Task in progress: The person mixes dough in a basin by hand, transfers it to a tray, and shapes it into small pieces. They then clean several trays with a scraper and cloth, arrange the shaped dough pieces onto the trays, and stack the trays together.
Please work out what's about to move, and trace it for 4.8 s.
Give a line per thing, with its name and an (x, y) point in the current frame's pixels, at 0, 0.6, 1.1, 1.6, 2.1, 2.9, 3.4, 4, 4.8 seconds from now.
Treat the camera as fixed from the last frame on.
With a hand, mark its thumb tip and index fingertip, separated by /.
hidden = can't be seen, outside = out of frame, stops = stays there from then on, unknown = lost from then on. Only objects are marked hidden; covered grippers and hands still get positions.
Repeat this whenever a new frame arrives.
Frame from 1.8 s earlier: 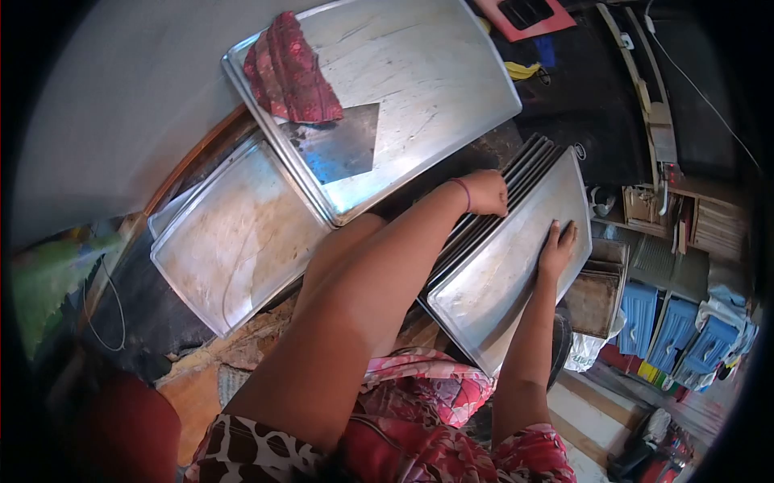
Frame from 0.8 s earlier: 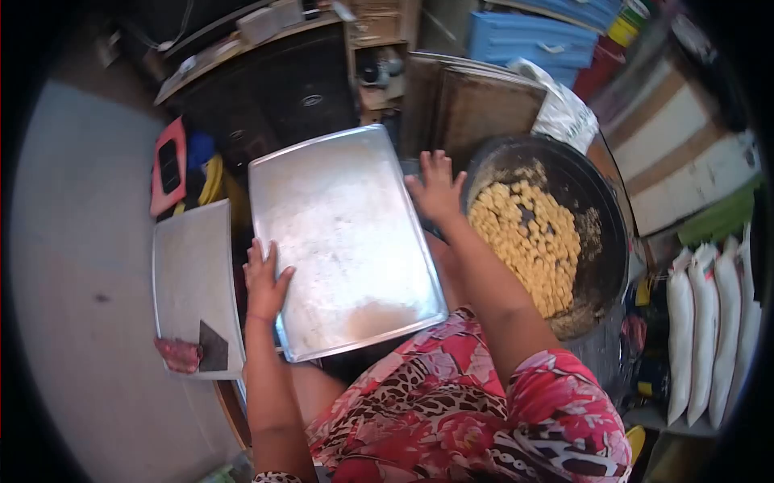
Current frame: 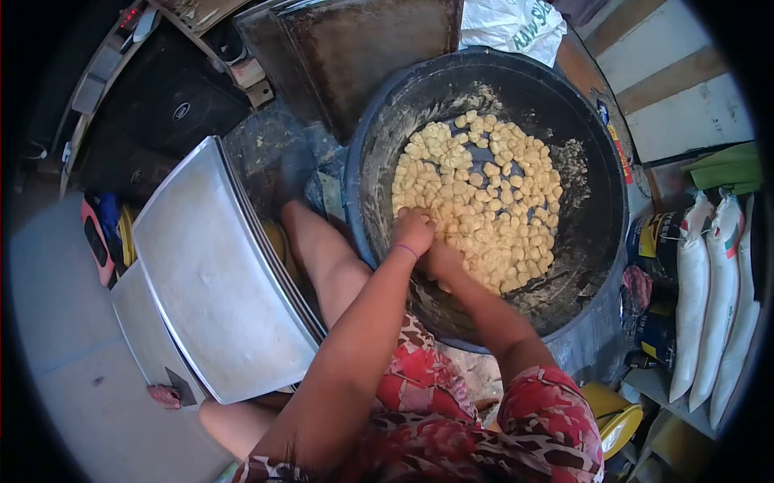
left hand: (436, 220)/(424, 213) (425, 218)/(407, 207) (435, 217)/(412, 206) (445, 247)/(423, 225) (456, 260)/(438, 249) (467, 244)/(442, 227) (477, 261)/(456, 248) (471, 281)/(456, 259) (463, 280)/(475, 237)
right hand: (410, 258)/(427, 240) (472, 239)/(470, 218) (468, 250)/(473, 238) (492, 242)/(497, 239) (484, 271)/(482, 258) (453, 281)/(465, 254) (480, 278)/(487, 265) (478, 263)/(494, 260) (487, 271)/(501, 237)

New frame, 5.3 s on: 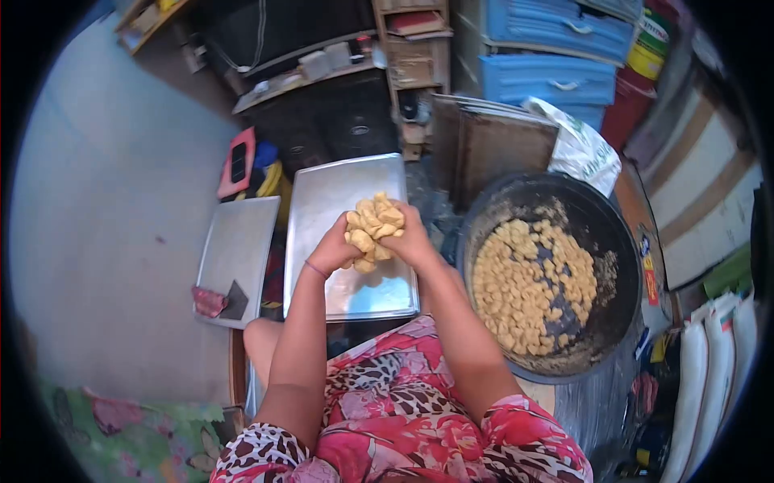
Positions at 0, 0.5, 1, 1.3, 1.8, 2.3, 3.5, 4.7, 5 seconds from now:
bunch of yellow dough pieces: (374, 228) (347, 245) (341, 252) (336, 252) (348, 238) (350, 235) (358, 234) (358, 235) (350, 231)
left hand: (365, 248)/(364, 215) (341, 266)/(325, 236) (316, 306)/(311, 289) (308, 267)/(302, 256) (313, 194)/(313, 189) (312, 175)/(311, 169) (335, 170)/(337, 162) (322, 176)/(320, 164) (312, 178)/(307, 168)
right hand: (380, 237)/(389, 199) (354, 262)/(360, 226) (359, 271)/(372, 227) (340, 273)/(350, 220) (339, 201)/(334, 178) (324, 211)/(320, 190) (354, 171)/(355, 156) (341, 178)/(341, 169) (331, 191)/(329, 182)

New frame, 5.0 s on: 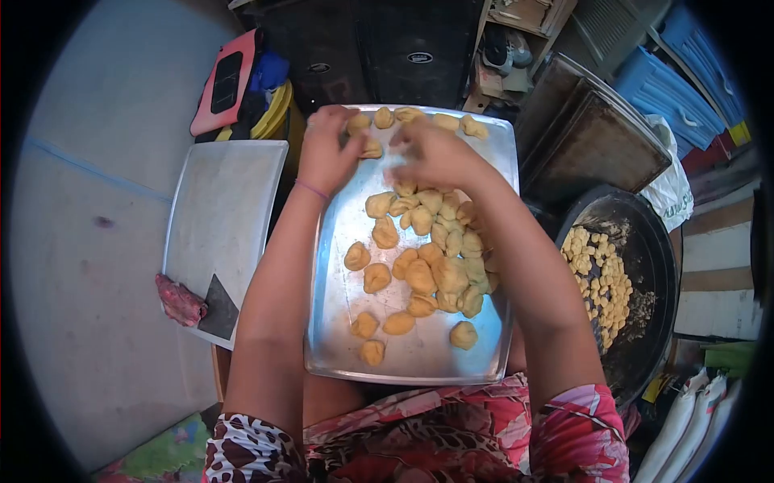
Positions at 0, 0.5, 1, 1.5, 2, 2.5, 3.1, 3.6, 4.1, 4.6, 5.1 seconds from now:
left hand: (360, 130)/(352, 108) (384, 153)/(387, 133) (366, 143)/(368, 132) (404, 151)/(407, 132) (430, 152)/(431, 135) (356, 162)/(352, 144) (406, 175)/(411, 154) (419, 168)/(420, 154) (427, 186)/(435, 167) (348, 187)/(344, 167) (386, 200)/(391, 190)
right hand: (399, 164)/(395, 144) (407, 159)/(415, 131) (407, 157)/(409, 141) (455, 166)/(455, 146) (467, 154)/(477, 138) (382, 176)/(386, 152) (432, 172)/(437, 149) (449, 212)/(455, 187) (473, 217)/(473, 194) (386, 197)/(379, 167) (410, 191)/(404, 163)

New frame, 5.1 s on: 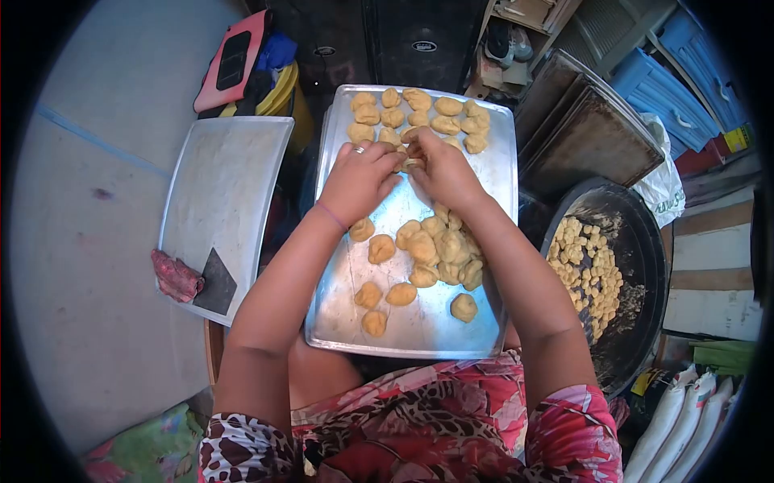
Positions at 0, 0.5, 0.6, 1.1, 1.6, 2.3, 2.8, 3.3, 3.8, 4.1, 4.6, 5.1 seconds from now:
left hand: (392, 173)/(397, 164) (385, 165)/(384, 158) (386, 162)/(385, 153) (414, 161)/(416, 149) (452, 171)/(452, 157) (357, 204)/(349, 172) (374, 202)/(367, 177) (362, 194)/(367, 171) (401, 194)/(409, 178) (427, 197)/(431, 178) (442, 200)/(450, 190) (374, 297)/(378, 275)
right hand: (415, 166)/(411, 138) (378, 219)/(375, 204) (370, 236)/(366, 220) (455, 174)/(463, 160) (460, 209)/(457, 191) (458, 175)/(457, 152) (421, 203)/(417, 182) (402, 214)/(404, 190) (420, 213)/(436, 184) (447, 196)/(464, 182) (478, 194)/(481, 184) (474, 217)/(474, 204)

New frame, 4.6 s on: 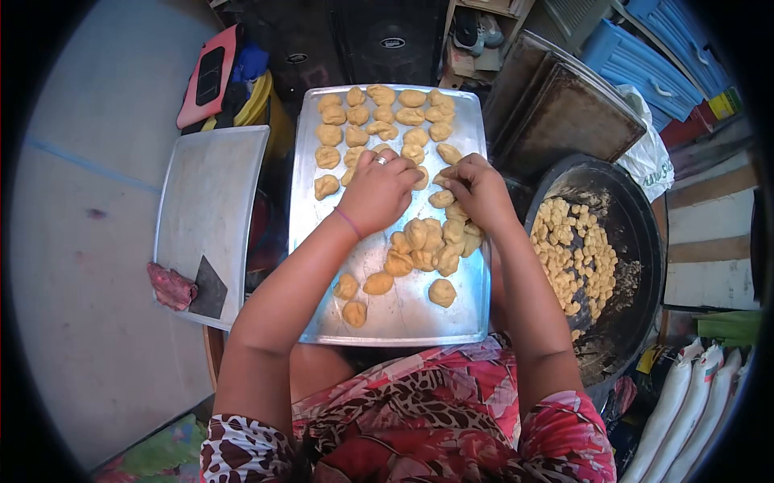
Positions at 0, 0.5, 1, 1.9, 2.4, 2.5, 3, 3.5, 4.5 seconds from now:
bunch of yellow dough pieces: (397, 192) (389, 188) (383, 184) (390, 186) (392, 184) (394, 184) (395, 181) (397, 182) (380, 182)
left hand: (409, 189)/(416, 178) (349, 288)/(352, 266) (331, 212)/(327, 192) (376, 216)/(378, 200) (413, 214)/(418, 203) (416, 211)/(422, 202) (405, 161)/(413, 150) (431, 190)/(426, 172) (348, 295)/(350, 271)
right hand: (444, 179)/(448, 170) (440, 202)/(440, 189) (399, 243)/(396, 216) (415, 217)/(418, 191) (447, 205)/(445, 194) (450, 200)/(450, 191) (467, 169)/(468, 157) (449, 142)/(446, 124) (419, 274)/(407, 254)

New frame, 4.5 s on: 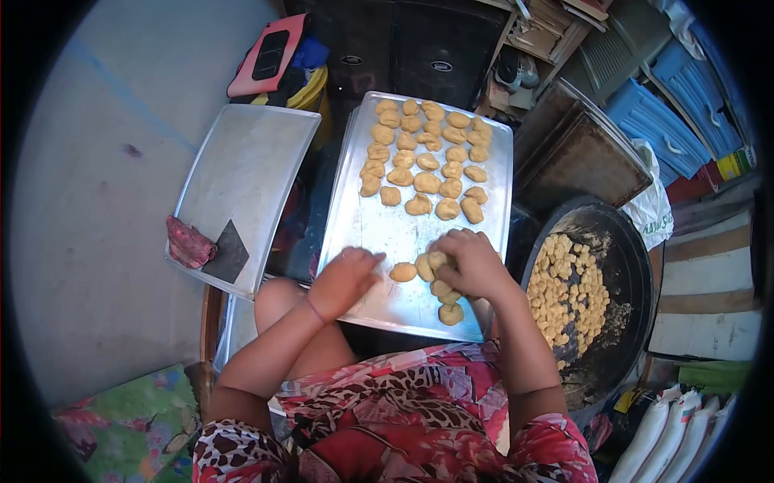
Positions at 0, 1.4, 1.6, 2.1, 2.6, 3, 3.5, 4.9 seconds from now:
left hand: (375, 279)/(381, 256) (427, 241)/(431, 226) (442, 243)/(448, 231) (445, 263)/(449, 259) (411, 275)/(418, 263) (364, 250)/(370, 238) (368, 245)/(371, 228) (430, 260)/(440, 251)
right hand: (444, 269)/(436, 250) (460, 261)/(467, 246) (477, 236)/(481, 227) (478, 244)/(472, 232) (480, 242)/(479, 222) (419, 273)/(420, 258) (444, 289)/(446, 284) (480, 268)/(481, 258)

